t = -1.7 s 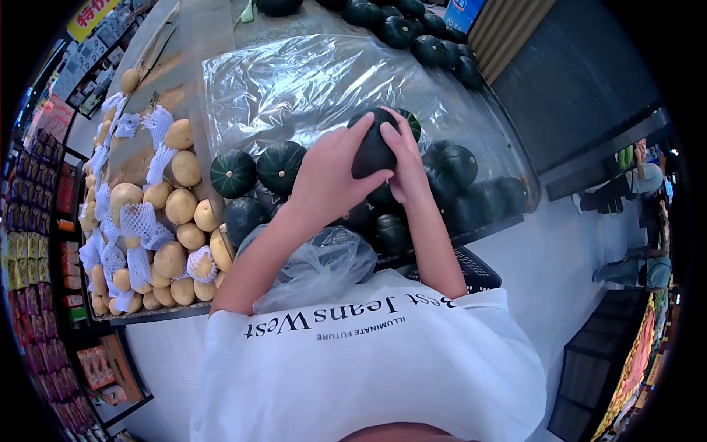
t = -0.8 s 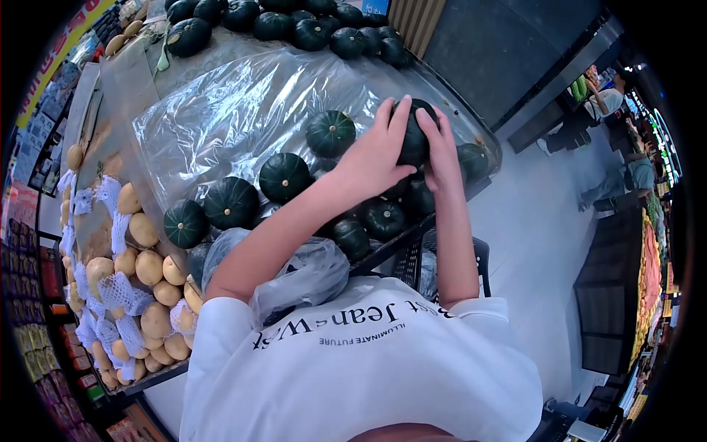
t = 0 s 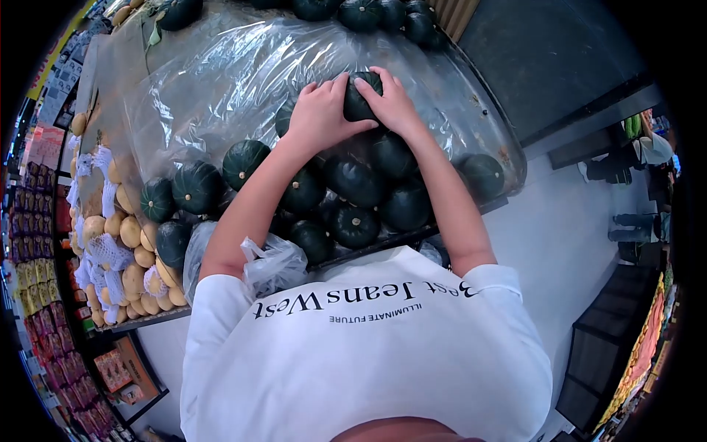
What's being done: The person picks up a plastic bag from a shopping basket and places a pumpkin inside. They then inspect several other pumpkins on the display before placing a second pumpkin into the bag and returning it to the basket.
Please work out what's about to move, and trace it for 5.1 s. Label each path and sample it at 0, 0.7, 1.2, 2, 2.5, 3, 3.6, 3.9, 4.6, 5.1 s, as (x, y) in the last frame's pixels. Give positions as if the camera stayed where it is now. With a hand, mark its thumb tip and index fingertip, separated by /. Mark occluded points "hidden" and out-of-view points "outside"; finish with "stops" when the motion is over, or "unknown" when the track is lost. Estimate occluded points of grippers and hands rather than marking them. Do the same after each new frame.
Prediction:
dark green pumpkin: hidden hidden hidden hidden (243, 290) (245, 292) (246, 287) (224, 293) (220, 266) (184, 214)
clear plastic bag: (260, 265) (260, 265) (260, 265) (252, 258) (247, 253) (277, 254) (271, 264) (254, 261) (241, 294) (221, 296)
left hand: (370, 123)/(345, 74) (331, 176)/(348, 149) (324, 192)/(353, 155) unknown
right hand: (358, 83)/(375, 67) (339, 196)/(342, 156) (332, 186)/(339, 155) unknown

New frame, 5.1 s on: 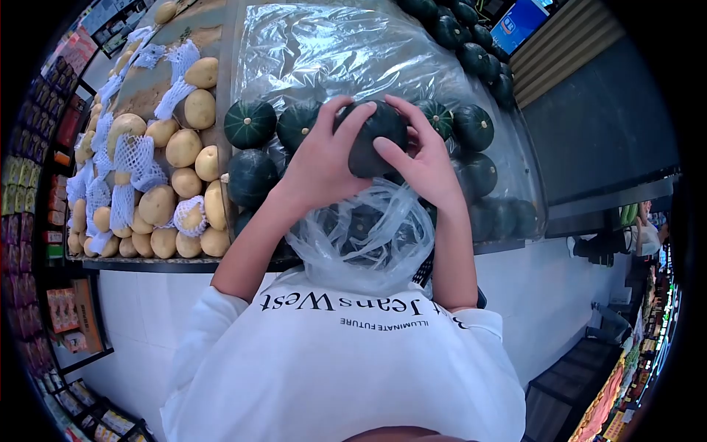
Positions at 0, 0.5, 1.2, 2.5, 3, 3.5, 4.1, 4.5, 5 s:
dark green pumpkin: (372, 138) (403, 155) (413, 170) (387, 156) (388, 138) (401, 151) (417, 117) stops
dark green pumpkin: (369, 133) (369, 133) (369, 133) (369, 133) (369, 133) (369, 133) (365, 111) (371, 118) (365, 111)
left hand: (363, 173)/(370, 105) (407, 191)/(403, 118) (419, 206)/(401, 134) (391, 156)/(368, 123) (390, 138)/(371, 105) (384, 128)/(361, 95) (383, 124)/(377, 85) (384, 147)/(384, 99) (384, 131)/(373, 93)
right hand: (380, 143)/(386, 103) (423, 129)/(410, 124) (439, 147)/(415, 143) (405, 131)/(396, 125) (407, 112)/(394, 105) (420, 122)/(410, 113) (445, 101)/(439, 99) (442, 97)/(447, 97) (407, 102)/(430, 95)

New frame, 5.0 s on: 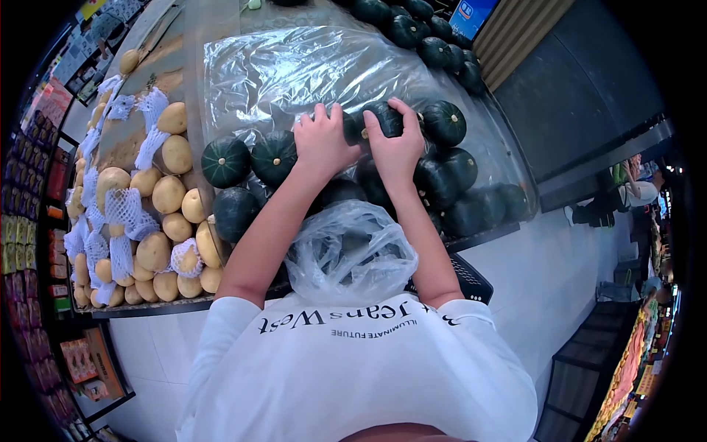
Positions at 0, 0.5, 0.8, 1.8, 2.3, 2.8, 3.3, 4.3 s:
dark green pumpkin: (382, 125) (373, 126) (371, 132) (364, 144) (360, 154) stops
dark green pumpkin: (334, 129) (334, 126) (327, 120) stops
left hand: (355, 146)/(337, 111) (352, 137)/(353, 104) (341, 137)/(342, 100) (327, 141)/(343, 100) (329, 138)/(341, 98) (340, 109)/(334, 99) (343, 100)/(328, 69) (371, 265)/(383, 230)
right hand: (369, 115)/(392, 103) (363, 132)/(381, 102) (353, 141)/(367, 111) (374, 132)/(388, 115) (444, 139)/(441, 130) (424, 201)/(420, 197) (421, 216)/(418, 217) (386, 262)/(386, 261)

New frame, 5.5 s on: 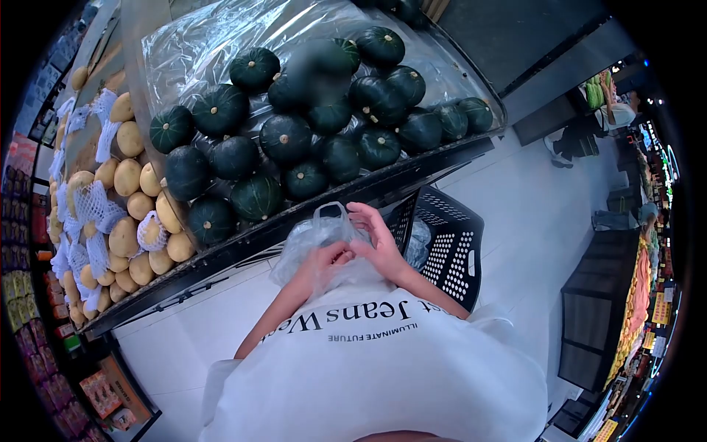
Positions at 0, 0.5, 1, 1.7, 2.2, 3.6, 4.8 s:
clear plastic bag: (320, 249) (365, 266) (381, 279) (420, 274) (442, 261) (398, 274) (398, 274)
black shopping basket with green handle: (434, 245) (434, 245) (434, 245) (434, 245) (434, 245) (439, 265) (403, 315)
left hand: (350, 258)/(347, 257) (421, 286)/(423, 281) (405, 299)/(402, 285) (440, 311)/(446, 291) (447, 311)/(458, 290) (424, 336)/(423, 330) (383, 411)/(382, 399)
right hand: (348, 246)/(351, 206) (408, 275)/(408, 259) (452, 290)/(454, 282) (489, 304)/(492, 294) (499, 300)/(501, 289) (438, 346)/(444, 332) (406, 404)/(404, 394)

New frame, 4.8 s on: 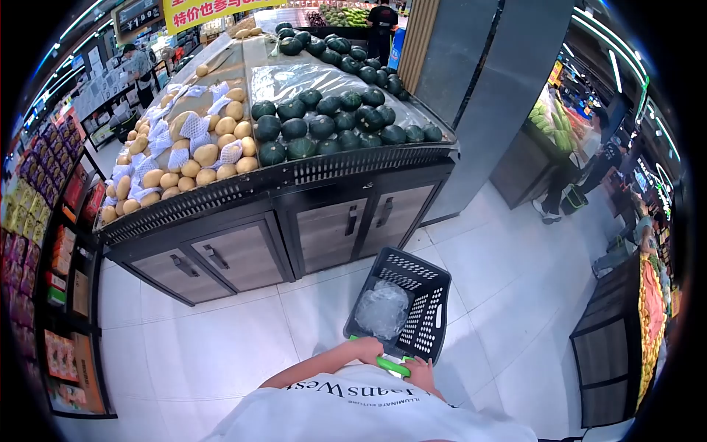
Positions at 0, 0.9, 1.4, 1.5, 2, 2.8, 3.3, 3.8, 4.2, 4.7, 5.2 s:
black shopping basket with green handle: (398, 307) (409, 325) (363, 334) (352, 336) (298, 338) (212, 359) (169, 366) (134, 353) (117, 341) (102, 331) (85, 314)
left hand: (376, 370)/(375, 359) (470, 357)/(462, 331) (442, 314)/(426, 296) (432, 310)/(414, 293) (377, 300)/(355, 288) (267, 317)/(247, 307) (208, 347)/(198, 342) (172, 366)/(162, 357) (154, 370)/(143, 356) (132, 365)/(125, 355) (107, 343)/(103, 333)
right hand: (403, 379)/(399, 365) (464, 347)/(461, 339) (433, 303)/(427, 297) (421, 300)/(415, 294) (364, 292)/(359, 288) (258, 309)/(257, 308) (203, 339)/(200, 332) (178, 356)/(175, 352) (156, 357)/(158, 355) (134, 352)/(138, 347) (106, 334)/(112, 326)

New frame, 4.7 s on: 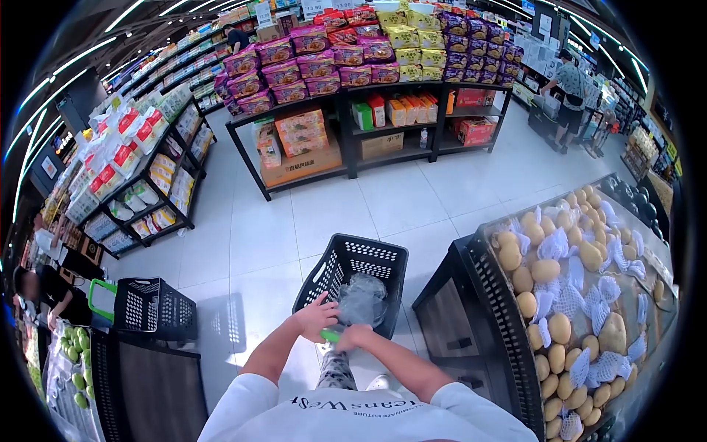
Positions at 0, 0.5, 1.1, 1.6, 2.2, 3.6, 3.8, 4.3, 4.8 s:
black shopping basket with green handle: (353, 285) (366, 229) (388, 191) (417, 170) (448, 153) (505, 134) (513, 135) (533, 136) (548, 138)
left hand: (323, 340)/(333, 322) (340, 276)/(351, 261) (368, 224)/(381, 213) (388, 196)/(400, 190) (419, 170)/(427, 167) (487, 141)/(495, 142) (495, 142)/(503, 144) (521, 140)/(527, 142) (537, 140)/(542, 144)
right hand: (340, 350)/(350, 341) (352, 284)/(365, 283) (376, 230)/(388, 236) (396, 201)/(406, 208) (427, 174)/(434, 184) (491, 143)/(497, 154) (501, 142)/(507, 153) (525, 146)/(530, 155) (540, 145)/(544, 153)

